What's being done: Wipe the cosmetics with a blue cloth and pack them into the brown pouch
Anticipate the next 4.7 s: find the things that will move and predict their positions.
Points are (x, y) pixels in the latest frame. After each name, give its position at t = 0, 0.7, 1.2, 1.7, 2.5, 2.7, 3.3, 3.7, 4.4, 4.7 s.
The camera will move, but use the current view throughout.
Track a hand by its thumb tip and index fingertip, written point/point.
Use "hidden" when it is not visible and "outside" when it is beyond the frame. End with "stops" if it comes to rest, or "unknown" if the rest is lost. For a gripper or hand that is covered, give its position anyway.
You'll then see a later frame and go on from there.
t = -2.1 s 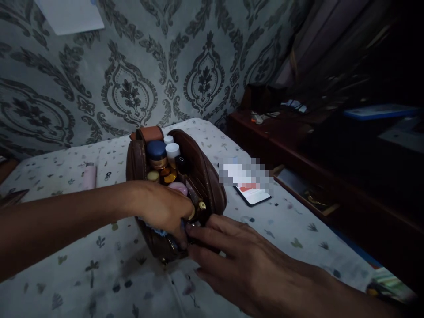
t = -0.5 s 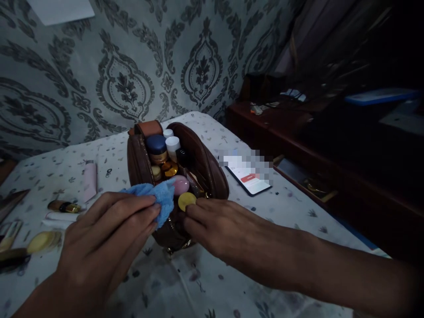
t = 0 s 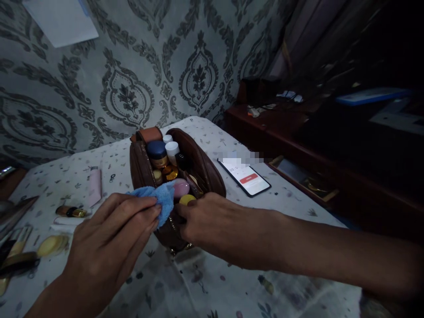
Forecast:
blue cloth: (158, 198) (161, 199) (133, 219) (108, 250) (56, 221) (37, 239) (40, 256) (66, 273) (69, 256) (76, 260)
small cream jar with pale yellow lid: (52, 245) (52, 245) (52, 245) (52, 245) hidden hidden hidden (84, 267) (91, 259) (97, 253)
left hand: (151, 220)/(164, 214) (149, 216)/(167, 211) (107, 221)/(123, 222) (113, 245)/(115, 245) (59, 229)/(64, 225) (72, 237)/(80, 226) (54, 247)/(52, 252) (68, 246)/(71, 260) (56, 244)/(78, 242) (77, 251)/(99, 236)

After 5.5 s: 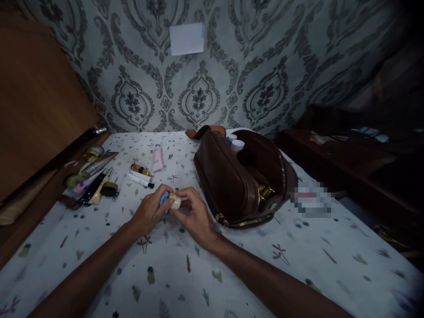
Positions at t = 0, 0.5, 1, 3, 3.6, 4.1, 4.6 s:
blue cloth: (164, 198) (164, 198) (162, 198) hidden hidden (158, 187) hidden
small cream jar with pale yellow lid: (174, 201) (175, 199) (172, 200) (169, 202) (167, 204) (181, 197) (326, 176)
right hand: (172, 207)/(174, 198) (172, 201)/(174, 197) (173, 200)/(174, 191) (156, 219)/(161, 190) (157, 219)/(161, 192) (168, 206)/(178, 188) (291, 188)/(289, 165)

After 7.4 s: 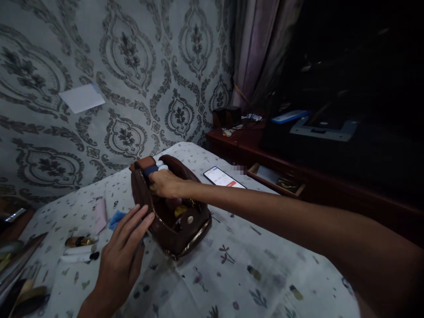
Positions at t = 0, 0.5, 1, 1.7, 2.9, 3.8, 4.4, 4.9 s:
blue cloth: (117, 220) (117, 220) (117, 220) (117, 220) hidden (97, 250) (98, 269) (99, 266)
pink cosmetic tube: (101, 215) (101, 215) (101, 215) (101, 215) (97, 209) (127, 259) (118, 278) (118, 276)
left hand: (139, 237)/(154, 216) (141, 237)/(155, 215) (140, 237)/(155, 214) (138, 240)/(153, 215) (105, 214)/(97, 211) (103, 249)/(108, 232) (103, 261)/(104, 270) (99, 249)/(105, 260)
right hand: (157, 191)/(154, 189) (154, 201)/(153, 200) unknown

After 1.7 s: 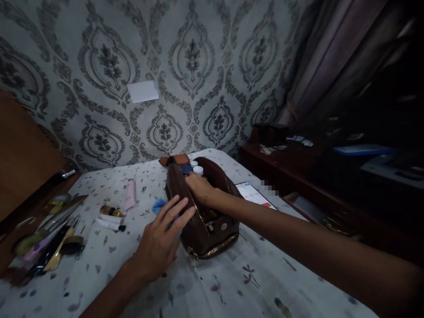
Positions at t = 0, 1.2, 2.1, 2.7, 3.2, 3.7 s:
blue cloth: (158, 206) hidden (133, 223) (133, 240) (131, 238) (123, 238)
pink cosmetic tube: (131, 194) (131, 188) (153, 241) (145, 255) (144, 252) (149, 254)
left hand: (174, 227)/(195, 210) (137, 194)/(130, 190) (138, 224)/(142, 211) (138, 234)/(135, 243) (134, 223)/(135, 234) (130, 231)/(138, 228)
right hand: (186, 187)/(184, 185) (154, 254)/(166, 259) (157, 252)/(153, 239) (143, 272)/(142, 247) (153, 263)/(141, 247) (143, 260)/(140, 246)

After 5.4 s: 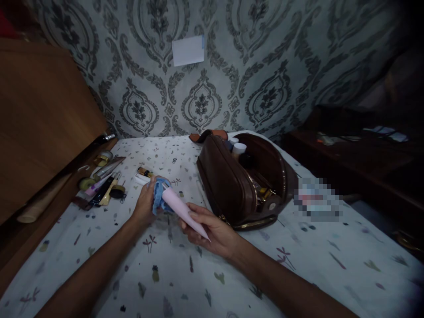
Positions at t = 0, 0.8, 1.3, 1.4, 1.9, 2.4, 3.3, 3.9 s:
blue cloth: (160, 193) (164, 196) (172, 203) (170, 201) (174, 203) (173, 205) (177, 204) (148, 200)
pink cosmetic tube: (184, 212) (184, 216) (184, 211) (181, 209) (185, 202) (185, 205) (184, 205) (175, 207)
left hand: (157, 176)/(169, 185) (168, 182)/(170, 194) (187, 202)/(190, 204) (185, 200)/(186, 202) (181, 213)/(184, 198) (180, 214)/(176, 201) (185, 209)/(179, 202) (164, 215)/(165, 198)
right hand: (188, 214)/(184, 212) (182, 212)/(178, 212) (183, 210)/(182, 227) (180, 212)/(182, 226) (189, 202)/(187, 193) (189, 203)/(190, 201) (185, 209)/(185, 203) (184, 209)/(185, 202)

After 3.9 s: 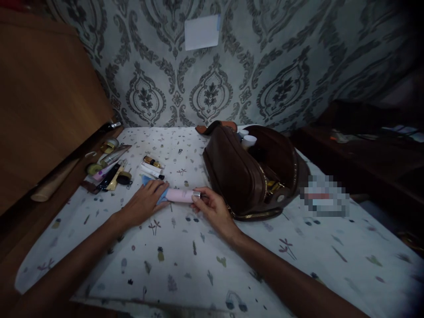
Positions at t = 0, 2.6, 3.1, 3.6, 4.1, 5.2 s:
blue cloth: (155, 187) (178, 204) (174, 196) (197, 181) (240, 182) (237, 184)
pink cosmetic tube: (181, 195) (181, 184) (229, 193) (310, 209) (405, 146) (250, 142)
left hand: (170, 201)/(171, 186) (183, 200)/(181, 199) (185, 192)/(182, 189) (208, 173)/(204, 170) (229, 180)/(252, 172) (225, 182)/(251, 174)
right hand: (191, 197)/(192, 191) (185, 213)/(186, 201) (238, 190)/(223, 184) (337, 243)/(322, 207) outside (258, 148)/(250, 151)

